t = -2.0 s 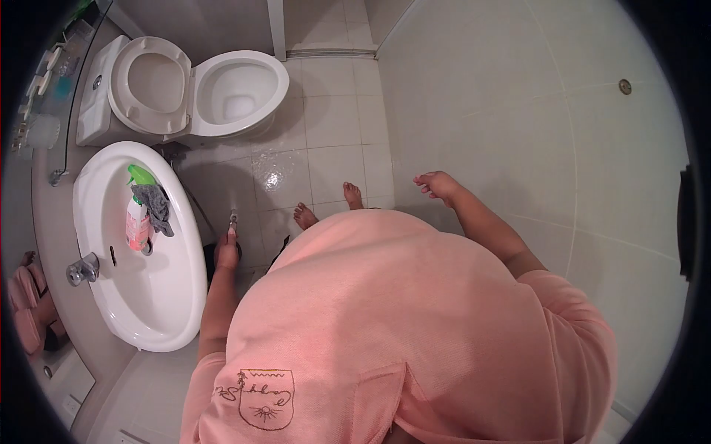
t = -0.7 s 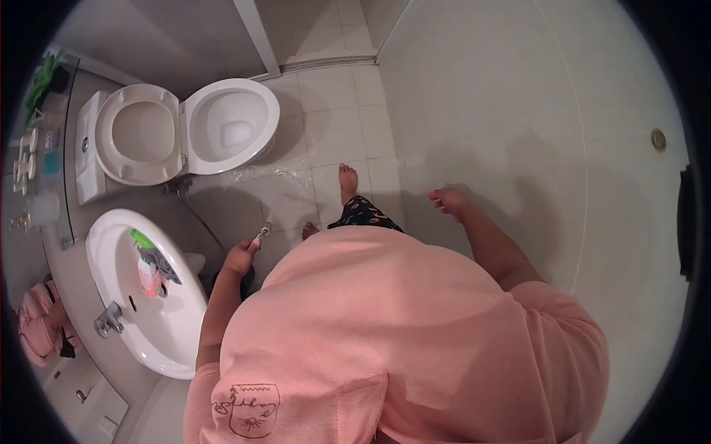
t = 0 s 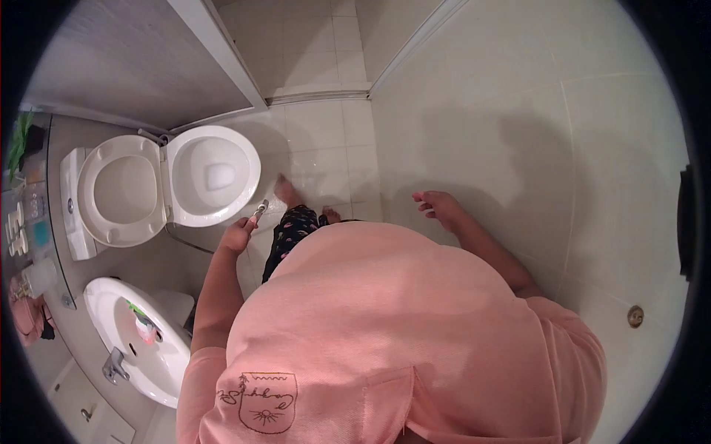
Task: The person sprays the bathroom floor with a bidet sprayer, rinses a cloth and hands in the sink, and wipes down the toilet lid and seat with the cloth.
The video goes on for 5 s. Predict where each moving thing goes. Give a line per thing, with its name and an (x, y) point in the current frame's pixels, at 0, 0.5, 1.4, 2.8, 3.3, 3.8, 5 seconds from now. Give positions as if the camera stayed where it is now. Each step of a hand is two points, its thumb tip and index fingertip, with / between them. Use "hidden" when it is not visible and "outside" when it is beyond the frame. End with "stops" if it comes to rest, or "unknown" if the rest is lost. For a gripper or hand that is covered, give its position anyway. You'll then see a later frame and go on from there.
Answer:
chrome bidet sprayer: (260, 210) (256, 143) (211, 123) (228, 115) (240, 99) (247, 100) (255, 94)
left hand: (254, 217)/(254, 229) (249, 146)/(252, 161) (207, 127)/(213, 139) (221, 116)/(228, 130) (232, 98)/(239, 115) (240, 95)/(247, 115) (247, 92)/(257, 108)
right hand: (423, 193)/(415, 196) (460, 58)/(455, 47) (457, 70)/(456, 67) (446, 71)/(447, 71) (444, 70)/(445, 68) (442, 69)/(442, 68) (425, 113)/(423, 111)

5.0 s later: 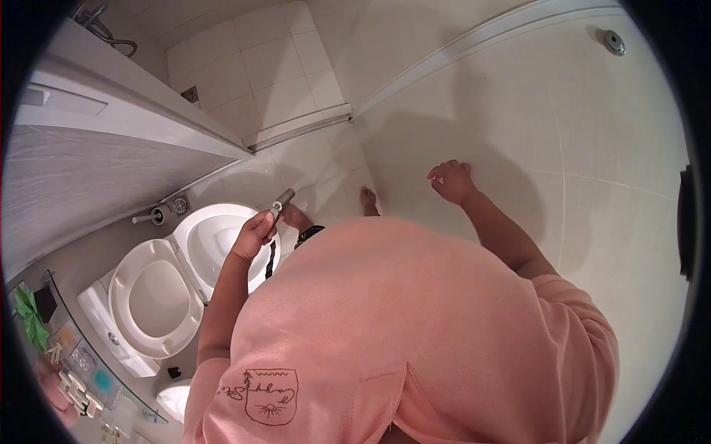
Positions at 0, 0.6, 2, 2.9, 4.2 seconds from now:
chrome bidet sprayer: (277, 208) (259, 214) (247, 201) (196, 219) (264, 227)
left hand: (270, 212)/(283, 220) (252, 219)/(263, 224) (245, 206)/(252, 212) (196, 227)/(206, 230) (263, 234)/(269, 239)
right hand: (436, 182)/(434, 179) (398, 177)/(397, 174) (363, 71)/(360, 72) (266, 82)/(263, 83) (254, 83)/(251, 89)

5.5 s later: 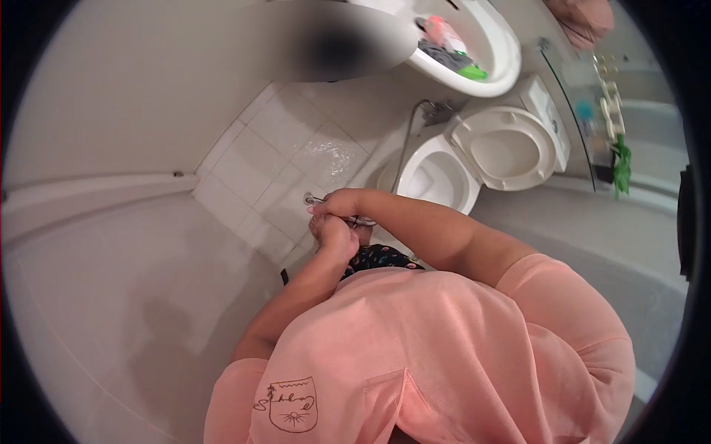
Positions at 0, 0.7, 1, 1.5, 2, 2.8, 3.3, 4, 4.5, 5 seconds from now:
chrome bidet sprayer: (315, 201) (320, 235) (352, 236) (368, 218) (388, 183) (381, 150) (381, 135) (368, 138) (362, 137) (358, 140)
left hand: (324, 207)/(338, 201) (268, 291)/(272, 276) (276, 312)/(280, 295) (299, 282)/(302, 267) (291, 285)/(294, 271) (289, 315)/(289, 309) (303, 317)/(300, 314) (306, 316)/(302, 312) (303, 315)/(300, 311) (286, 309)/(282, 308)
right hand: (313, 207)/(324, 208) (329, 242)/(335, 241) (366, 244)/(359, 245) (381, 230)/(366, 224) (398, 199)/(386, 191) (386, 165)/(378, 153) (384, 150)/(378, 136) (371, 152)/(365, 140) (366, 153)/(361, 140) (363, 151)/(359, 144)

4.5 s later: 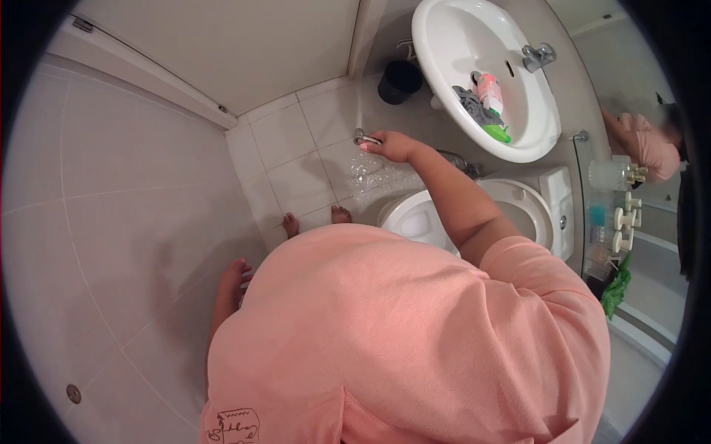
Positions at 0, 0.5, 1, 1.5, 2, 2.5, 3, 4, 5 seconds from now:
chrome bidet sprayer: (367, 138) (358, 135) (324, 75) (327, 58) (348, 114) (388, 143) (369, 148) (372, 165) (350, 142)
left hand: (245, 260)/(246, 259) (235, 247)/(233, 247) (198, 166)/(197, 164) (101, 33)/(96, 31) unknown
right hand: (362, 150)/(367, 142) (355, 143)/(360, 141) (323, 77)/(321, 93) (325, 59)/(322, 74) (345, 115)/(347, 129) (382, 144)/(384, 156) (362, 149)/(366, 159) (363, 165)/(372, 175) (342, 144)/(350, 153)

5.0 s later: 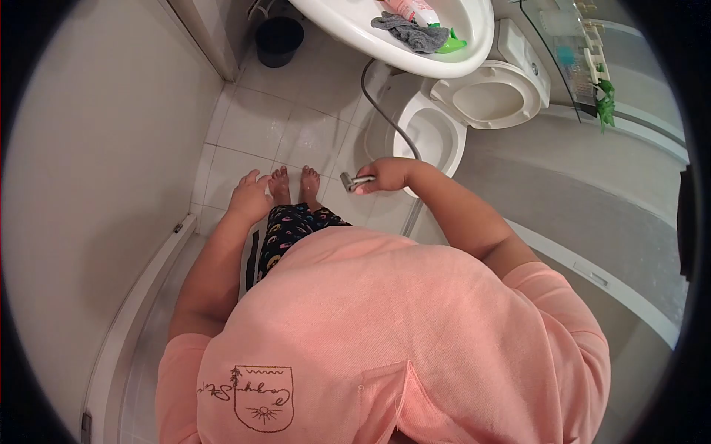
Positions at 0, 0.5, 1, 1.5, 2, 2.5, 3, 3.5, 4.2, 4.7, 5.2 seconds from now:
chrome bidet sprayer: (357, 181) (328, 206) (321, 199) (356, 164) (355, 148) (335, 144) (358, 150) (372, 149) (385, 113) (391, 99) (368, 107)
left hand: (265, 199)/(266, 177) (258, 203)/(259, 184) (253, 221)/(251, 202) (247, 224)/(239, 206) (220, 177)/(222, 158) (193, 153)/(200, 135) (189, 150)/(196, 133) (184, 157)/(191, 140) (181, 170)/(188, 153) stops
right hand: (360, 196)/(361, 185) (336, 217)/(332, 205) (332, 210)/(325, 197) (366, 178)/(361, 168) (362, 162)/(358, 148) (333, 158)/(338, 145) (354, 164)/(362, 153) (367, 162)/(378, 149) (382, 121)/(384, 124) (390, 102)/(385, 115) (366, 107)/(366, 117)

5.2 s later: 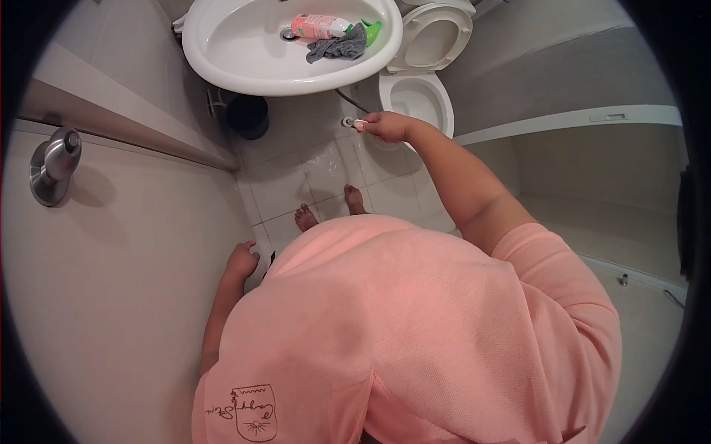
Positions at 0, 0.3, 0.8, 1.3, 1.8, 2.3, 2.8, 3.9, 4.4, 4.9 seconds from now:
chrome bidet sprayer: (354, 123) (351, 125) (376, 128) (414, 140) (450, 184) (476, 172) (483, 157) (496, 153) (494, 134) (475, 139)
left hand: (256, 255)/(253, 242) (257, 260)/(253, 247) (251, 249)/(248, 236) (294, 166)/(303, 158) (329, 52)/(323, 47) (331, 52)/(324, 50) (321, 56)/(314, 54) (335, 54)/(324, 46) (335, 54)/(325, 44) (347, 56)/(344, 44)
right hand: (354, 126)/(358, 130) (352, 126)/(355, 133) (377, 133)/(379, 142) (413, 138)/(407, 148) (456, 182)/(445, 181) (481, 170)/(471, 169) (488, 155)/(477, 155) (501, 150)/(490, 151) (501, 131)/(490, 132) (479, 134)/(470, 138)

